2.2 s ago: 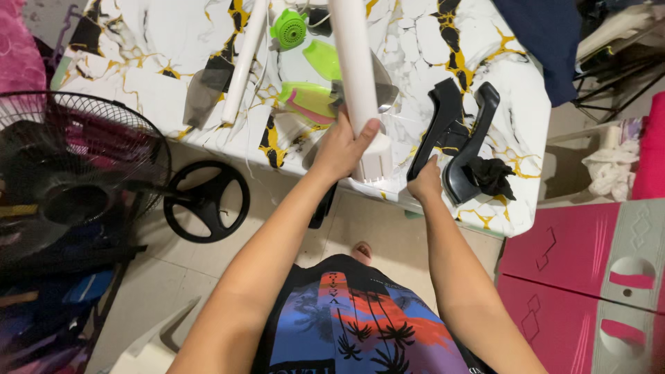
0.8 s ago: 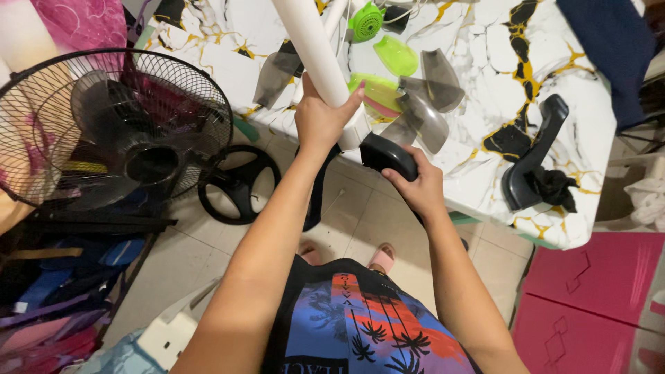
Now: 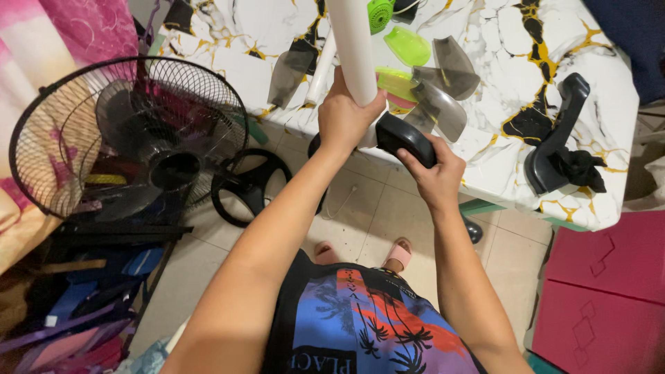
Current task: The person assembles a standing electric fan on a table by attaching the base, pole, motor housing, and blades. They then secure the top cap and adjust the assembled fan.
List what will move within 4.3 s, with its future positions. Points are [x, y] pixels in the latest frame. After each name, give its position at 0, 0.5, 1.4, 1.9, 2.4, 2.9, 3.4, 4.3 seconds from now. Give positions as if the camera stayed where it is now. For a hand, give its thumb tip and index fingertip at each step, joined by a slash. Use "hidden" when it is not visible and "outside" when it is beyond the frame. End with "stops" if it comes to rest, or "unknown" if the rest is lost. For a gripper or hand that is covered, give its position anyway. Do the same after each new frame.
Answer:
white stand pole with base hub: [355, 57] [486, 30] [504, 19] [462, 22] [394, 21] [349, 26] [342, 36] [328, 25]
black curved base leg: [414, 148] [427, 160] [432, 178] [414, 174] [379, 171] [347, 183] [323, 186] [311, 178]
black curved base leg: [558, 133] [558, 133] [526, 118] [510, 124] [464, 109] [426, 121] [399, 136] [399, 122]
left hand: [387, 93]/[364, 72] [489, 71]/[468, 27] [496, 78]/[483, 12] [484, 78]/[438, 21] [432, 67]/[393, 24] [391, 62]/[342, 21] [375, 78]/[329, 28] [365, 83]/[330, 45]
right hand: [402, 154]/[420, 140] [440, 148]/[451, 127] [470, 151]/[476, 118] [467, 150]/[452, 135] [471, 128]/[478, 90] [412, 141]/[423, 102] [391, 156]/[392, 115] [383, 133]/[399, 105]

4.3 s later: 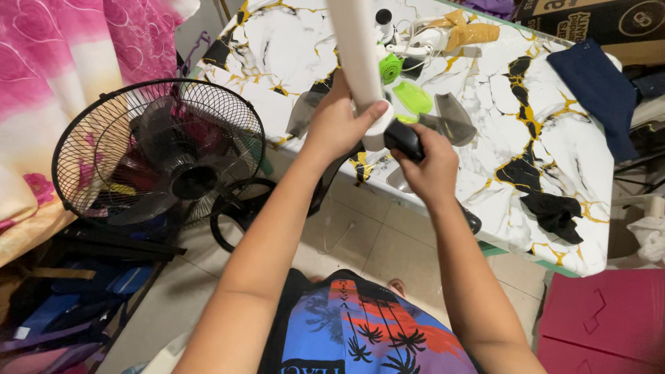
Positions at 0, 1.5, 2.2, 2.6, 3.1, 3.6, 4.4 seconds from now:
white stand pole with base hub: [359, 57] [399, 64] [413, 59] [438, 59] [556, 79] [587, 70] [555, 50]
black curved base leg: [325, 182] [317, 144] [299, 155] [319, 149] [446, 99] [496, 89] [485, 76]
black curved base leg: [407, 143] [411, 154] [415, 173] [421, 186] [489, 179] [504, 168] [472, 155]
translucent gray fan blades: [442, 127] [442, 127] [442, 127] [442, 127] [442, 127] [438, 134] [402, 128]
lime green fan blades: [412, 104] [412, 104] [412, 104] [412, 104] [412, 104] [412, 104] [383, 126]
left hand: [383, 106]/[357, 73] [410, 109]/[391, 66] [409, 107]/[399, 57] [429, 110]/[418, 61] [502, 121]/[515, 79] [485, 140]/[475, 154] [412, 156]/[422, 146]
right hand: [392, 152]/[409, 129] [397, 162]/[411, 136] [397, 173]/[433, 122] [409, 177]/[424, 146] [497, 149]/[531, 134] [518, 131]/[559, 120] [488, 120]/[520, 120]

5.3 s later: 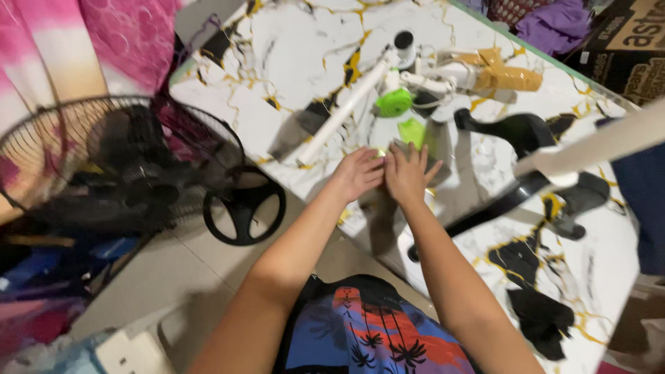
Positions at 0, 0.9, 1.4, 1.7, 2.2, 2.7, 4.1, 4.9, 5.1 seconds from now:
fan motor head on white tube: [359, 93] [363, 68] [380, 61] [430, 137] [422, 213] [386, 220] [343, 238] [293, 175] [289, 176]
black cloth: [540, 320] [540, 320] [540, 320] [540, 320] [540, 320] [474, 233] [438, 209] [361, 281] [383, 264]
translucent gray fan blades: [400, 187] [396, 164] [417, 167] stops
left hand: [363, 150]/[377, 155] [343, 124]/[339, 113] [354, 164]/[341, 149] [383, 162]/[377, 144] [435, 237]/[422, 228] [376, 244]/[364, 232] [353, 235]/[348, 205] [309, 151]/[294, 135] [300, 150]/[294, 141]
right hand: [389, 159]/[394, 146] [346, 162]/[361, 148] [350, 132]/[371, 118] [416, 164]/[406, 171] [502, 272]/[528, 265] [468, 233]/[487, 215] [446, 192]/[436, 185] [357, 282]/[368, 265] [388, 267]/[390, 248]

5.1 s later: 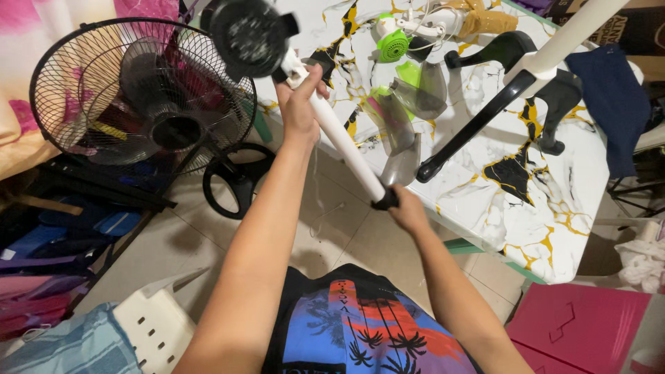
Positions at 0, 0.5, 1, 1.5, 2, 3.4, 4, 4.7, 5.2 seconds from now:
white stand pole with base hub: [577, 31] [577, 31] [577, 31] [577, 31] [577, 31] [585, 51] [625, 42] outside outside
black curved base leg: [494, 51] [494, 51] [494, 51] [494, 51] [494, 51] [516, 68] [566, 56] outside outside
black curved base leg: [476, 123] [476, 123] [476, 123] [476, 123] [476, 123] [514, 114] [553, 112] outside outside
fan motor head on white tube: [306, 88] [325, 101] [361, 121] [385, 155] [377, 127] [571, 172] [631, 120] outside outside
black cloth: [386, 198] [398, 134] [383, 127] [445, 84] [390, 135] [457, 176] stops
left hand: [316, 64]/[308, 61] [278, 92]/[333, 103] [334, 108]/[360, 110] [373, 132]/[390, 163] [380, 137]/[377, 130] [501, 128]/[485, 106] [519, 129]/[517, 98] [332, 15]/outside [285, 8]/outside
right hand: [389, 207]/[390, 188] [393, 147]/[401, 131] [381, 133]/[385, 133] [456, 78]/[441, 76] [396, 136]/[403, 127] [524, 190]/[527, 191] [573, 150]/[572, 154] [398, 52]/[405, 56] [344, 30]/[352, 34]

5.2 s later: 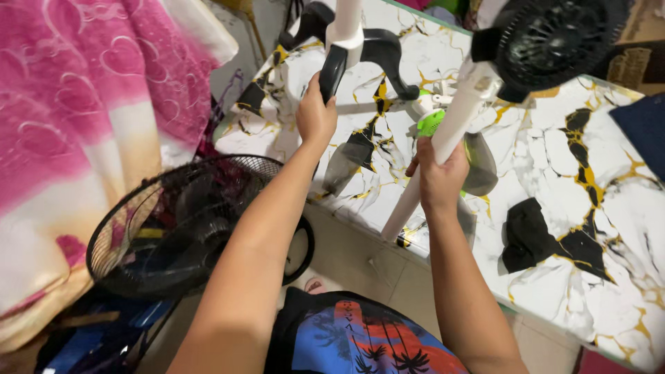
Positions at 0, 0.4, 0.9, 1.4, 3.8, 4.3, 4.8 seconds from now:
white stand pole with base hub: [347, 19] [318, 20] [322, 32] [342, 15] stops
black curved base leg: [310, 23] [293, 25] [299, 36] [312, 44] stops
black curved base leg: [330, 78] [309, 69] [310, 73] [310, 111] stops
fan motor head on white tube: [470, 96] [474, 101] [471, 104] [472, 143] outside outside outside
left hand: [333, 100]/[319, 72] [319, 100]/[299, 78] [318, 116]/[297, 90] [351, 185]/[334, 151] outside outside outside
right hand: [424, 137]/[429, 137] [424, 137]/[431, 138] [422, 143]/[429, 142] [434, 169]/[437, 168] outside unknown

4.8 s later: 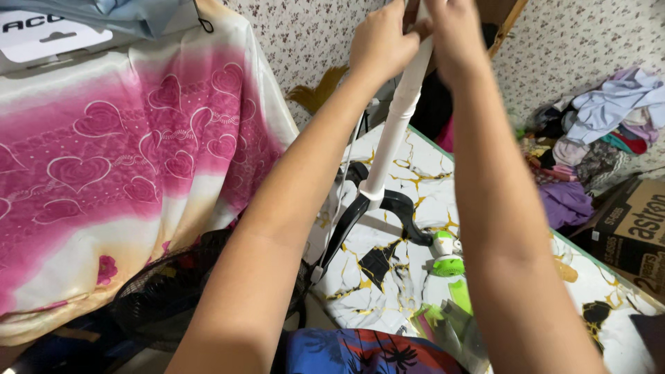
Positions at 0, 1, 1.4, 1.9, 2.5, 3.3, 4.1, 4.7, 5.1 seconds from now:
white stand pole with base hub: [390, 145] [389, 141] [388, 139] [387, 140] [387, 148] [389, 141] [401, 125] [390, 125] [392, 130]
black curved base leg: [355, 172] [355, 172] [355, 172] [355, 172] [355, 172] [355, 172] [345, 162] hidden hidden
black curved base leg: [339, 235] [339, 235] [339, 235] [339, 235] [339, 235] [339, 235] [347, 216] [341, 220] [329, 241]
left hand: [429, 28]/[412, 18] [404, 88]/[397, 62] [404, 57]/[399, 39] [412, 70]/[400, 50] [403, 86]/[400, 72] [398, 86]/[397, 67] [406, 129]/[396, 108] [397, 125]/[380, 114] [370, 158]/[360, 134]

